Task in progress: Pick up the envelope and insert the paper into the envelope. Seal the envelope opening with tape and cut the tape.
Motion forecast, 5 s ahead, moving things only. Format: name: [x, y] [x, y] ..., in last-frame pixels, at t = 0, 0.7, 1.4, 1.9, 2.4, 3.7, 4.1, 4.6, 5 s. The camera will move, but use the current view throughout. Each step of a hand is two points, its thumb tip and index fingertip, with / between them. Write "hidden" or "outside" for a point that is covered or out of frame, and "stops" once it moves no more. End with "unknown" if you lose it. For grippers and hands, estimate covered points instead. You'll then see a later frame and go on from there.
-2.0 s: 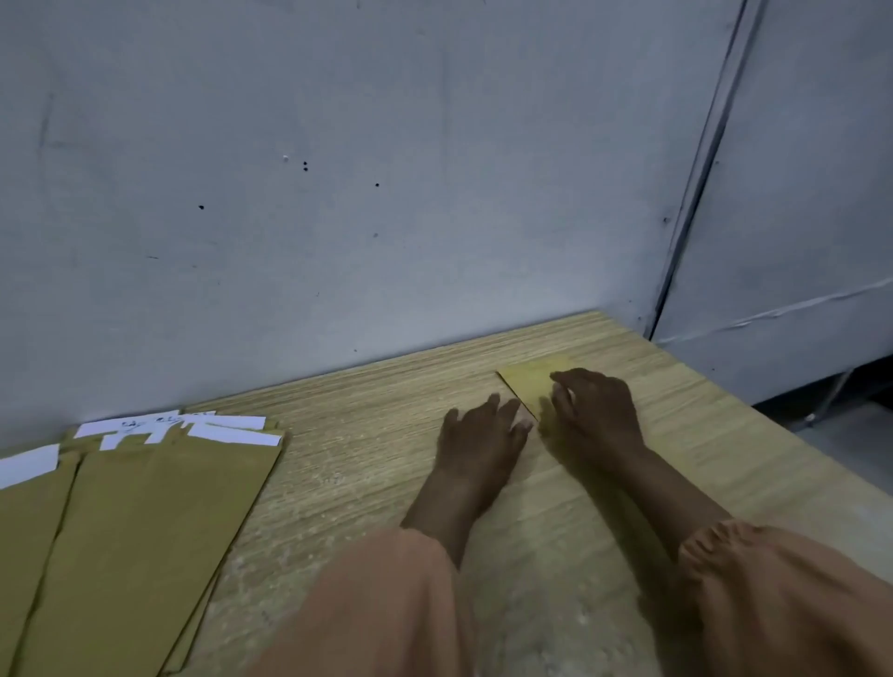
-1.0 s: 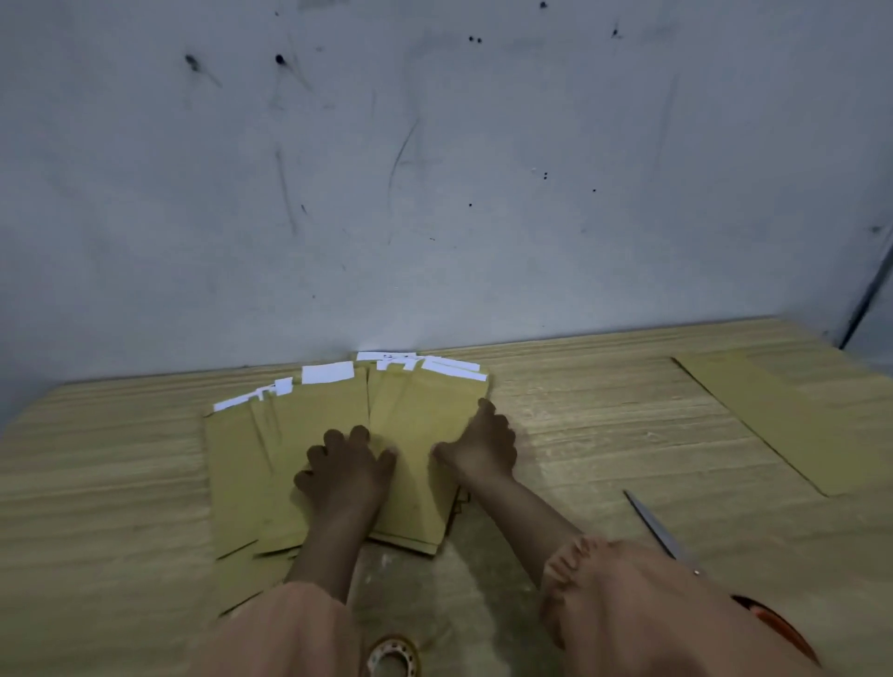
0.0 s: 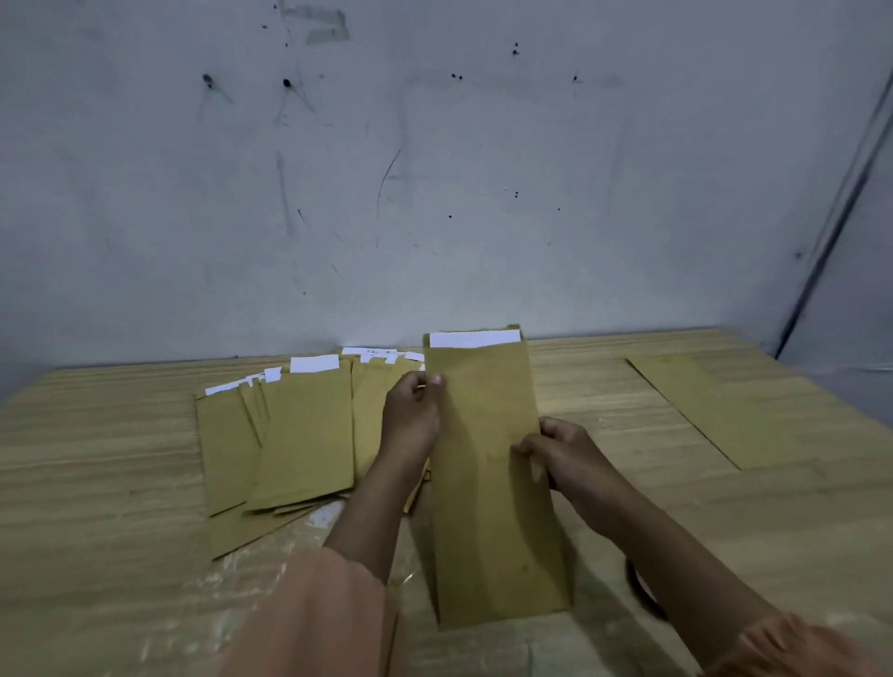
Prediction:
brown envelope: [491, 475] [473, 609] [468, 622] [471, 622] [484, 617] [524, 663] [517, 666] [512, 648] [512, 648]
white paper: [474, 338] [541, 474] hidden hidden hidden hidden hidden hidden hidden
roll of clear yellowish tape: [360, 596] [360, 596] [360, 596] [360, 596] [360, 596] [360, 596] [371, 591] [384, 584] [415, 554]
left hand: [434, 369]/[446, 382] [475, 459]/[469, 510] [486, 481]/[479, 529] [486, 486]/[482, 523] [484, 483]/[479, 506] [488, 527]/[498, 508] [439, 526]/[430, 511] [392, 566]/[384, 520] [422, 539]/[421, 497]
right hand: [514, 441]/[502, 443] [547, 494]/[533, 465] [548, 530]/[525, 476] [546, 551]/[517, 491] [537, 506]/[531, 496] [533, 538]/[519, 526] [525, 553]/[499, 513] [527, 561]/[499, 519] [526, 552]/[499, 514]

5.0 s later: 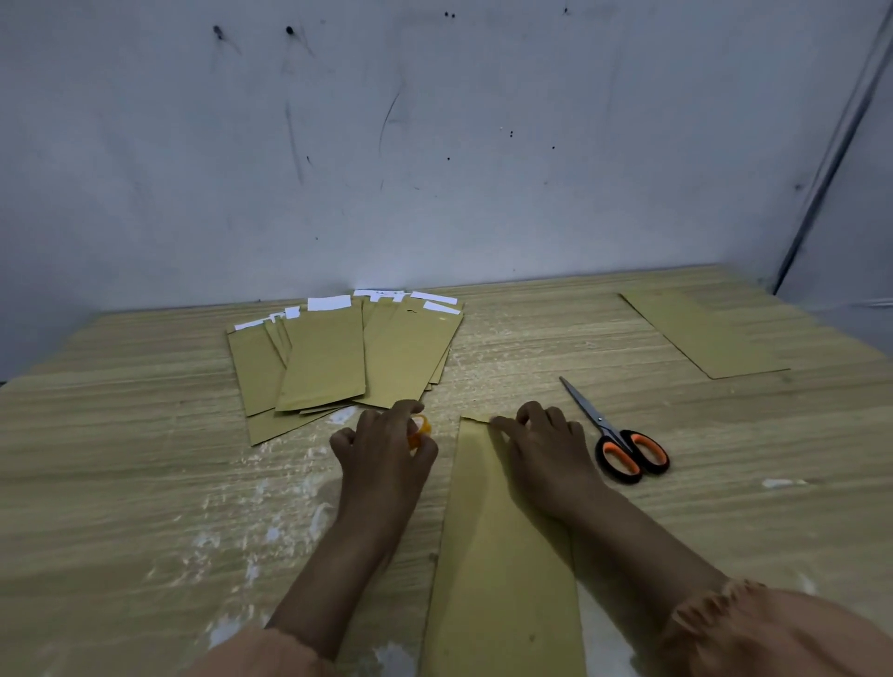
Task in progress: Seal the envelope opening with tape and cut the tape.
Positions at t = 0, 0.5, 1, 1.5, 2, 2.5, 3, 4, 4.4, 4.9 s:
brown envelope: [505, 547] [505, 547] [505, 547] [505, 547] [505, 547] [505, 547] [505, 547] [505, 547] [505, 547] [514, 527]
roll of clear yellowish tape: [416, 433] [464, 392] [476, 382] [484, 389] [492, 383] [494, 393] [482, 393] [472, 389] [469, 388] [466, 392]
left hand: [421, 420]/[421, 390] [466, 393]/[466, 362] [483, 383]/[482, 346] [487, 392]/[491, 351] [497, 384]/[499, 349] [500, 376]/[505, 385] [493, 375]/[502, 396] [475, 374]/[484, 397] [483, 392]/[478, 398] [484, 396]/[473, 399]
right hand: [511, 437]/[490, 411] [512, 395]/[501, 373] [507, 388]/[497, 357] [500, 394]/[484, 381] [511, 382]/[510, 390] [541, 386]/[538, 397] [558, 392]/[552, 413] [559, 400]/[552, 417] [551, 407]/[550, 426] [549, 411]/[555, 432]

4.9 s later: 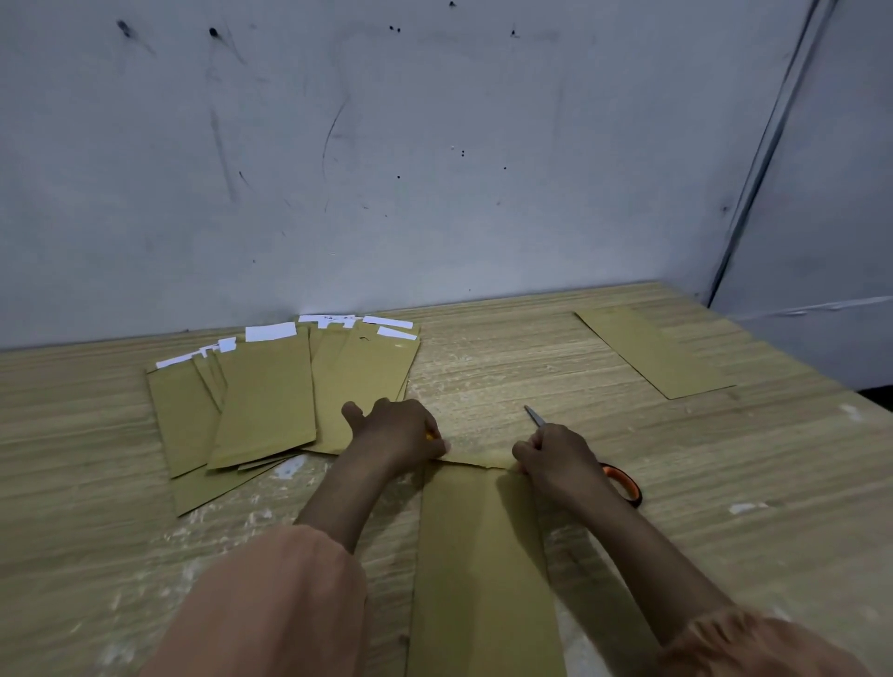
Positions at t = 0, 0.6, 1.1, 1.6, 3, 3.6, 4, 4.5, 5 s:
left hand: [449, 435]/[437, 439] [454, 442]/[444, 445] [453, 442]/[443, 444] [443, 442]/[437, 443] [436, 446]/[437, 441] [438, 432]/[425, 454] [427, 453]/[412, 449] [415, 446]/[409, 444] [405, 445]/[408, 453]
right hand: [518, 448]/[525, 471] [514, 453]/[531, 475] [513, 456]/[531, 476] [514, 458]/[528, 470] [513, 419]/[512, 421] [455, 456]/[463, 454] [453, 459]/[464, 455] [458, 459]/[465, 455] [448, 457]/[459, 458]

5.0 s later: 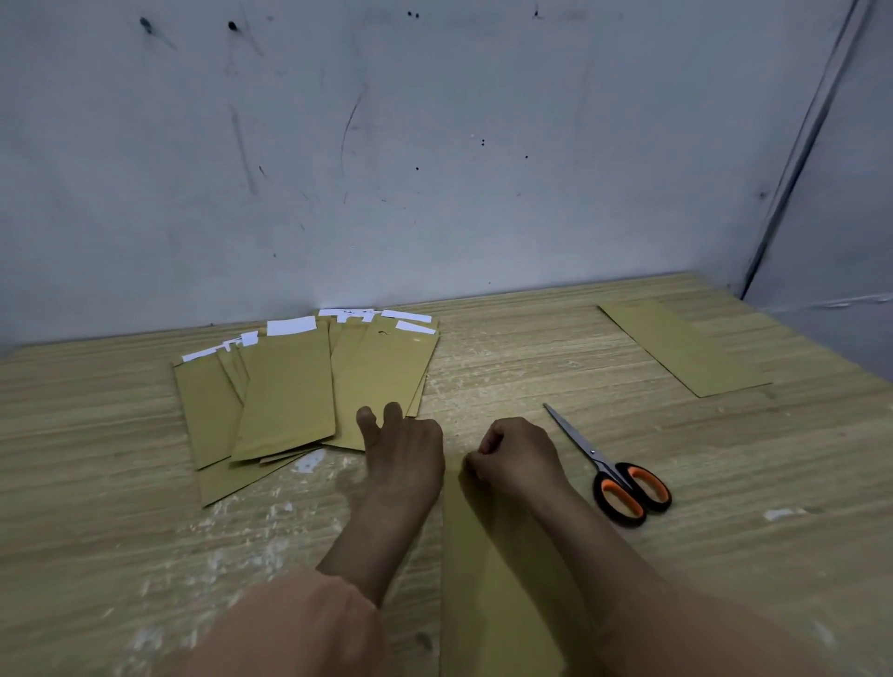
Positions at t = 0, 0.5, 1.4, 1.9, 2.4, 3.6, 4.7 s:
brown envelope: [515, 571] [520, 569] [521, 568] [520, 564] [537, 561] [556, 581] [556, 581]
black and orange scissors: [610, 470] [610, 470] [610, 470] [610, 470] [610, 470] [612, 490] [565, 636]
left hand: [423, 441]/[427, 449] [419, 442]/[420, 443] [417, 438]/[415, 453] [405, 450]/[405, 432] [413, 458]/[407, 451] [431, 452]/[411, 465] [431, 450]/[410, 456]
right hand: [467, 453]/[478, 455] [452, 456]/[474, 455] [445, 455]/[472, 452] [441, 458]/[472, 455] [443, 462]/[475, 452] [589, 464]/[604, 447] [494, 483]/[473, 559]

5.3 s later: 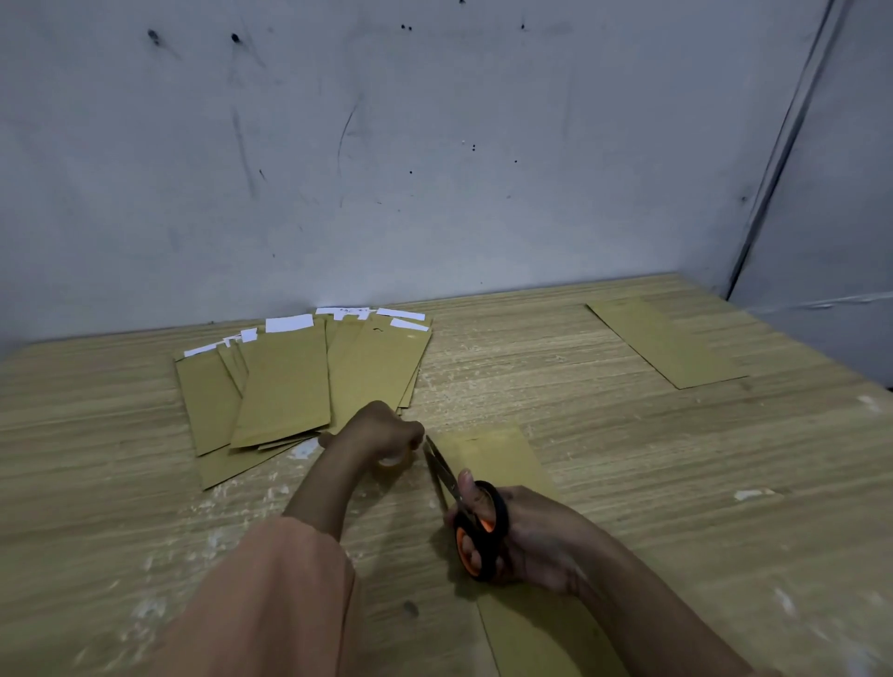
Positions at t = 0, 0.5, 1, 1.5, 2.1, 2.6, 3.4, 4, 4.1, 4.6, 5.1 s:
roll of clear yellowish tape: hidden hidden hidden hidden [372, 435] [365, 474] [364, 471] hidden hidden hidden [352, 488]
black and orange scissors: [467, 510] [466, 509] [466, 510] [467, 506] [455, 508] [445, 518] [443, 526] [453, 496] [452, 494] [590, 448] [646, 436]
left hand: [416, 438]/[393, 440] [410, 437]/[398, 448] [411, 423]/[395, 438] [409, 427]/[397, 437] [392, 429]/[385, 440] [393, 453]/[376, 468] [396, 455]/[377, 441] [417, 429]/[434, 443] [415, 433]/[433, 445] [403, 406]/[423, 418] [436, 428]/[439, 431]
right hand: [452, 464]/[444, 519] [448, 468]/[443, 519] [441, 466]/[443, 522] [438, 463]/[441, 520] [438, 466]/[439, 522] [436, 472]/[444, 522] [433, 469]/[440, 524] [462, 447]/[449, 529] [463, 451]/[450, 532] [553, 466]/[589, 461] [631, 448]/[651, 430]

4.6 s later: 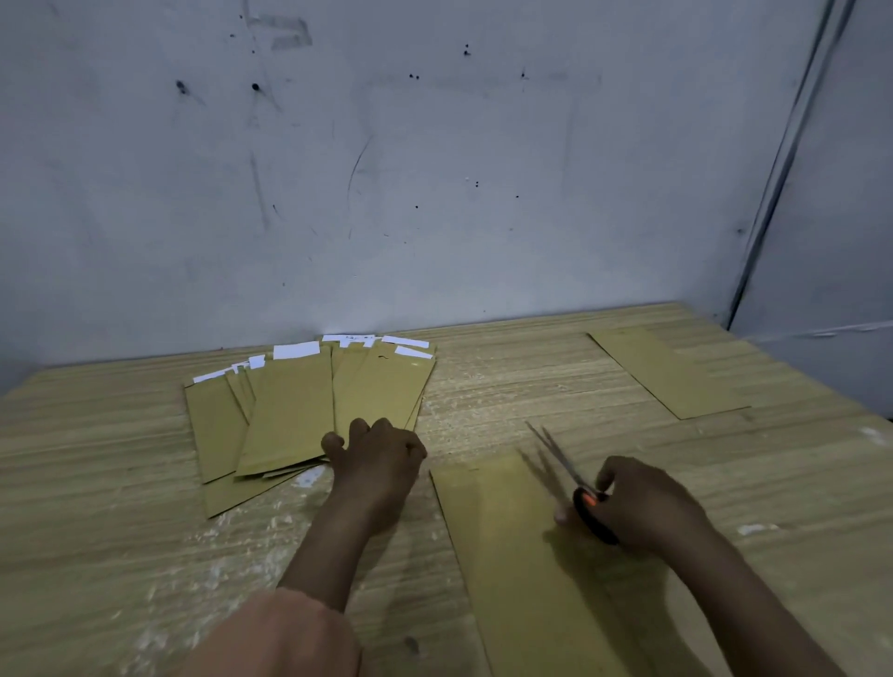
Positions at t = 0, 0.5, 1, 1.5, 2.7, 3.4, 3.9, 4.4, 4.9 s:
brown envelope: [530, 569] [530, 569] [532, 554] [527, 551] [541, 518] [566, 508] [587, 505] [646, 414] [662, 362]
black and orange scissors: [583, 489] [642, 473] [668, 471] stops
left hand: [406, 435]/[426, 447] [438, 458]/[441, 460] [444, 461]/[447, 461] [452, 458]/[446, 441] [458, 419]/[468, 439] [501, 394]/[505, 410] [511, 392]/[511, 409] [572, 384]/[574, 382] [595, 359]/[595, 352]
right hand: [555, 499]/[590, 493] [633, 481]/[653, 462] [513, 438]/[507, 433] [507, 449]/[503, 443] [547, 399]/[542, 411] [533, 407]/[542, 380] [558, 422]/[569, 397] [634, 375]/[645, 369] [679, 368]/[684, 357]

